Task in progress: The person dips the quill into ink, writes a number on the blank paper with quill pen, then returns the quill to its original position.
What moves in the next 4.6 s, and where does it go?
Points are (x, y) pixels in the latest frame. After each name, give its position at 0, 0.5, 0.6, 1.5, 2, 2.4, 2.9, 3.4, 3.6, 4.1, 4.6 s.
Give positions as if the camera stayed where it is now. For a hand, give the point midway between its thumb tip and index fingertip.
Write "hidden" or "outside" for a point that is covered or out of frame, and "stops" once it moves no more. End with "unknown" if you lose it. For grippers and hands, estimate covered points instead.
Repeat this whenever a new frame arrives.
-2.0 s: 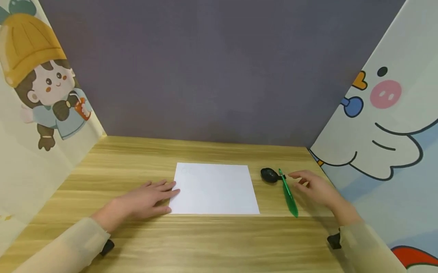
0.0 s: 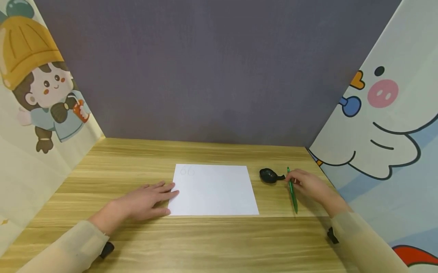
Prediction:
green feather quill pen: (292, 191) (302, 187) (304, 187) (308, 174) (299, 173) (296, 172) (296, 173) (295, 173) (289, 171) (263, 166) (244, 162)

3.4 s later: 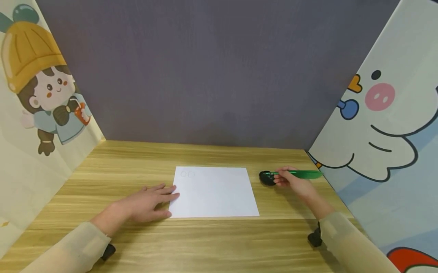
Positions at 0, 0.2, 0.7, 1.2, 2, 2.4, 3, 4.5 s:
green feather quill pen: (294, 174) (288, 171) (262, 166) (244, 163) (223, 162) stops
right hand: (279, 172) (274, 169) (250, 165) (232, 163) (212, 163) stops

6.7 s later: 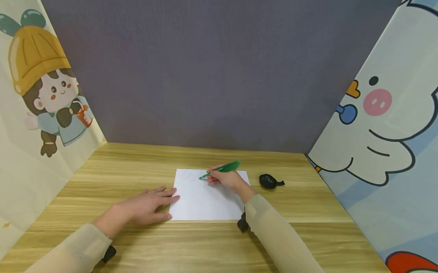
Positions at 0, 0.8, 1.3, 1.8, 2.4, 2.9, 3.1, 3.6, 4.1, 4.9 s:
green feather quill pen: (220, 170) (224, 171) (226, 170) (226, 168) (224, 167) (223, 167) (223, 167) (222, 167) (220, 167) (229, 166)
right hand: (210, 174) (213, 175) (215, 173) (216, 170) (214, 170) (213, 170) (213, 170) (212, 169) (210, 170) (218, 168)

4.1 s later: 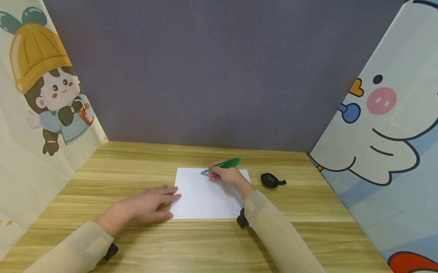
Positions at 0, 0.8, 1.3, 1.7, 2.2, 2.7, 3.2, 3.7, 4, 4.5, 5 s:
green feather quill pen: (222, 166) (230, 165) (247, 169) (263, 173) (284, 176) (296, 181) (292, 186) (290, 188) (288, 188) (291, 194) (289, 199)
right hand: (211, 169) (219, 167) (235, 170) (251, 173) (271, 175) (284, 178) (287, 179) (293, 175) (292, 178) (292, 184) (289, 190)

